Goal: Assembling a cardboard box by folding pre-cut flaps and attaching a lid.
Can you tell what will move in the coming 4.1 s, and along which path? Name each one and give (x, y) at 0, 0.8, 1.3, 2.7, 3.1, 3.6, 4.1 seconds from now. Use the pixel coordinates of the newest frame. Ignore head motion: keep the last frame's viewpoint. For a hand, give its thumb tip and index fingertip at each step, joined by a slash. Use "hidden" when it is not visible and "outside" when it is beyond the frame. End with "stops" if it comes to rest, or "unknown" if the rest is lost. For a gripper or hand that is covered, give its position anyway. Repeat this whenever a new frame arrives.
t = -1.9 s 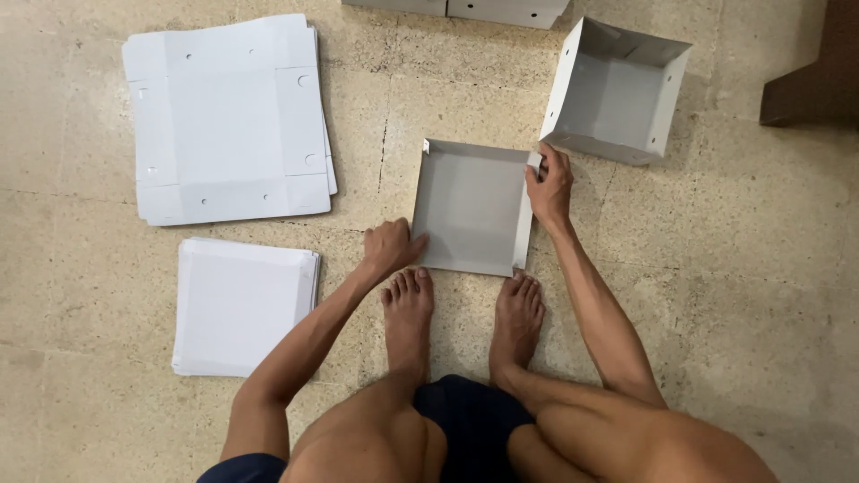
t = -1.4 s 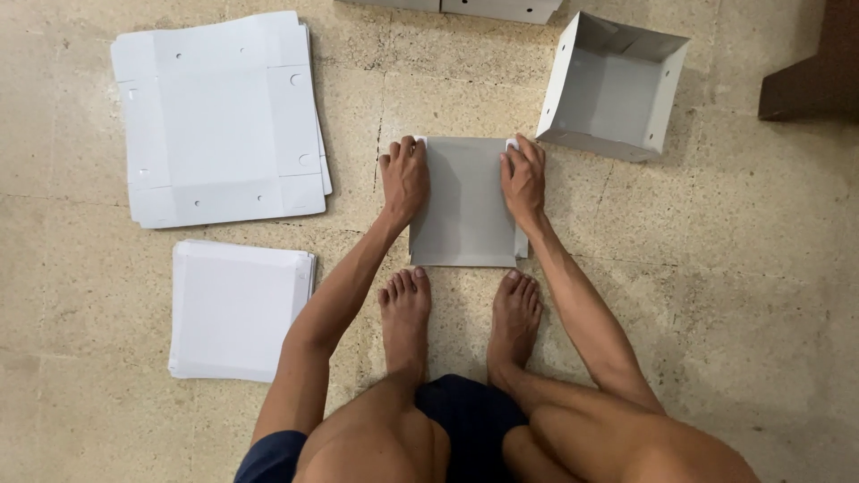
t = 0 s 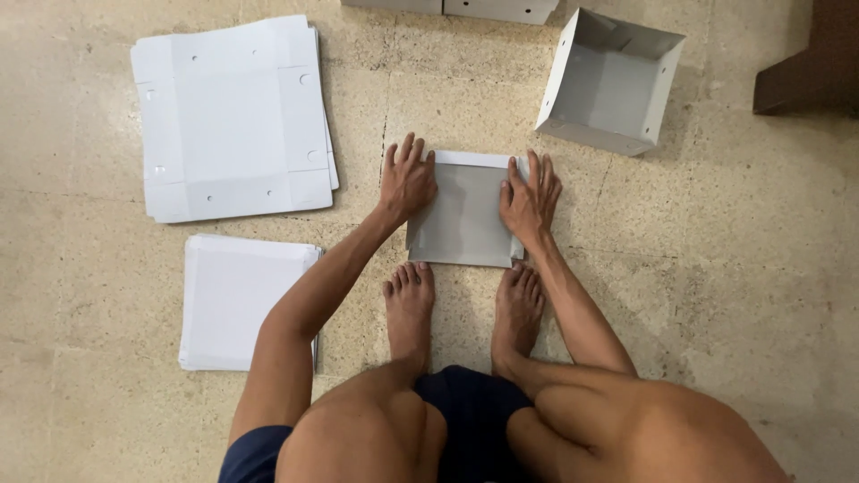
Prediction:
shallow gray and white cardboard lid: (466, 208) (471, 199) (454, 188) (454, 202) (451, 196) (456, 211) (448, 210)
left hand: (426, 179)/(429, 155) (409, 166)/(403, 156) (401, 241)/(389, 243) (398, 174)/(411, 155) (418, 169)/(427, 143) (410, 164)/(404, 160) (408, 158)/(396, 154)
right hand: (503, 183)/(509, 161) (508, 135)/(509, 136) (494, 131)/(491, 117) (493, 174)/(490, 154) (469, 167)/(471, 147) (498, 168)/(502, 147) (503, 162)/(503, 144)

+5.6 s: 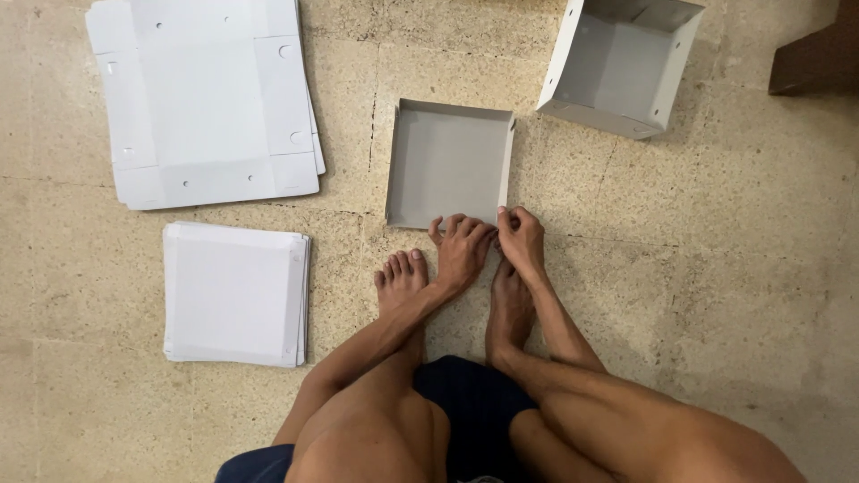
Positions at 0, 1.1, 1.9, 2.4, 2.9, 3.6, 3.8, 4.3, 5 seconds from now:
shallow gray and white cardboard lid: (450, 165) (447, 150) (447, 149) (441, 150) (441, 149) (445, 156) (447, 157) (454, 170) (454, 172)
left hand: (489, 235)/(491, 229) (485, 220)/(491, 213) (486, 221)/(489, 216) (484, 217)/(485, 212) (483, 219)/(485, 214) (485, 216)/(489, 208) (480, 216)/(486, 206) (402, 227)/(389, 211) (399, 221)/(389, 235)
right hand: (503, 211)/(503, 225) (498, 209)/(497, 214) (498, 213)/(496, 213) (488, 209)/(488, 211) (491, 210)/(489, 215) (497, 221)/(492, 220) (493, 223)/(496, 225) (506, 226)/(511, 239) (503, 227)/(510, 241)

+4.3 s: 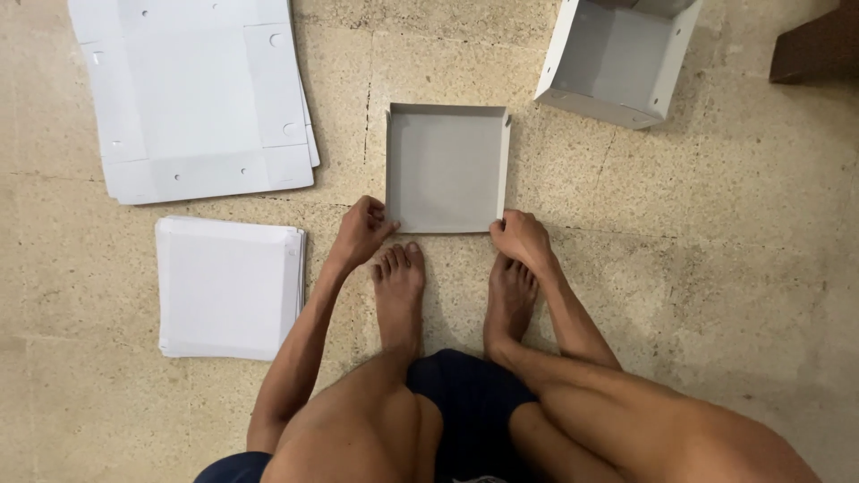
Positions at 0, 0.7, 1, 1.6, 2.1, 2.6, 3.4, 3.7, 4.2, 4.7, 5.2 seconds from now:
left hand: (395, 227)/(381, 212) (392, 221)/(382, 235) (391, 222)/(381, 238) (392, 226)/(380, 241) (496, 129)/(485, 133) (515, 126)/(510, 129) (503, 138)/(509, 130) (502, 140)/(509, 133) (501, 144)/(507, 138) (489, 145)/(496, 139) (480, 156)/(486, 150)
right hand: (500, 224)/(505, 238) (497, 225)/(505, 240) (497, 226)/(504, 239) (497, 231)/(506, 244) (512, 193)/(525, 215) (518, 136)/(516, 140) (516, 130)/(512, 141) (512, 131)/(508, 142) (510, 136)/(503, 144) (502, 136)/(504, 142) (500, 138)/(503, 145)

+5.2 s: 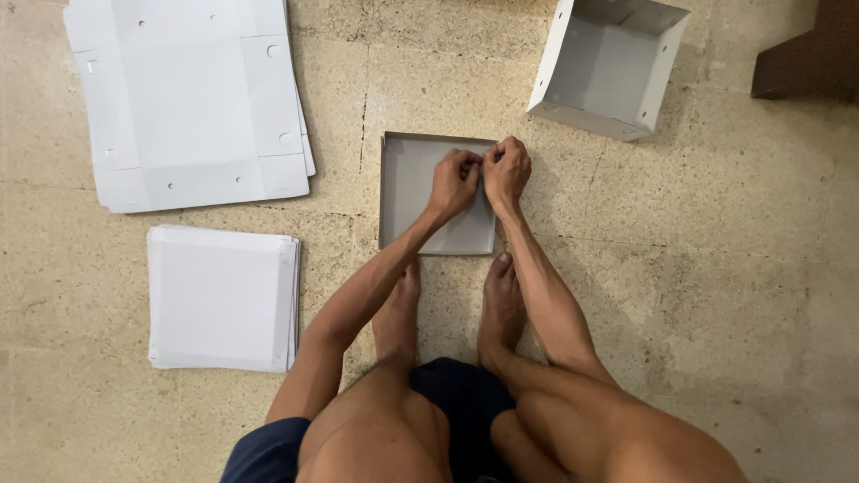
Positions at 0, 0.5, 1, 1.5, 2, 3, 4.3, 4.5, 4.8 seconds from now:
shallow gray and white cardboard lid: (439, 193) (438, 189) (452, 165) (452, 164) (444, 181) (438, 190) (442, 175) (431, 174) (426, 169)
left hand: (475, 167)/(480, 162) (485, 197)/(481, 196) (467, 205)/(463, 201) (416, 223)/(393, 217) (399, 213)/(388, 201) (387, 246)/(381, 252) (428, 275)/(409, 254) (482, 235)/(477, 237) (472, 233)/(470, 234)
right hand: (495, 150)/(497, 157) (505, 161)/(504, 152) (477, 243)/(481, 251) (528, 154)/(534, 130) (508, 217)/(509, 212) (495, 234)/(496, 234) (504, 219)/(499, 225) (490, 226)/(488, 231) (484, 225)/(478, 231)

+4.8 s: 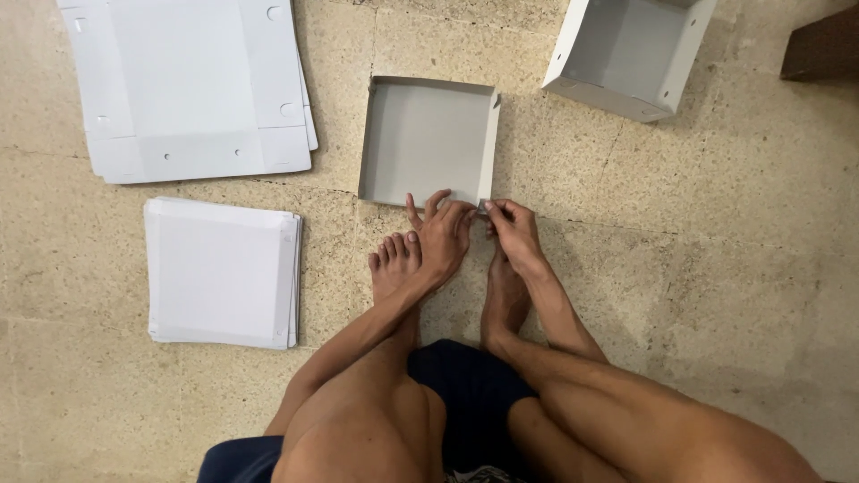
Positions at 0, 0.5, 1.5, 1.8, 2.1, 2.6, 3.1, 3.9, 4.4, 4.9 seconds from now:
shallow gray and white cardboard lid: (428, 142) (427, 143) (430, 148) (444, 161) (449, 168) (447, 167) (448, 169) (450, 171) (452, 169) (446, 164)
left hand: (474, 211)/(472, 212) (469, 213)/(473, 206) (465, 208)/(467, 202) (391, 187)/(378, 181) (391, 222)/(381, 225) (391, 221)/(383, 230) (392, 226)/(384, 232) (393, 220)/(380, 229) (503, 115)/(490, 125) (502, 120)/(499, 118)
right hand: (486, 203)/(481, 209) (482, 204)/(478, 211) (478, 215)/(479, 224) (494, 219)/(500, 233) (500, 224)/(508, 240) (499, 221)/(507, 235) (501, 227)/(509, 241) (498, 223)/(504, 241) (521, 150)/(525, 147) (512, 139)/(512, 135)

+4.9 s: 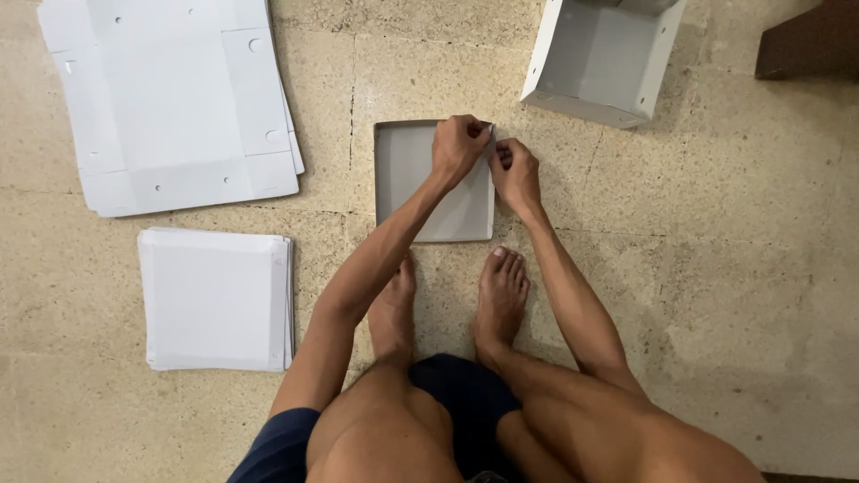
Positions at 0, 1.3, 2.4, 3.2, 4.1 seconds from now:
left hand: (486, 137)/(483, 134) (477, 139)/(484, 129) (476, 141)/(482, 135) (479, 146)/(484, 137) (380, 139)/(359, 129)
right hand: (496, 155)/(496, 150) (489, 131)/(485, 138) (485, 138)/(483, 142) stops

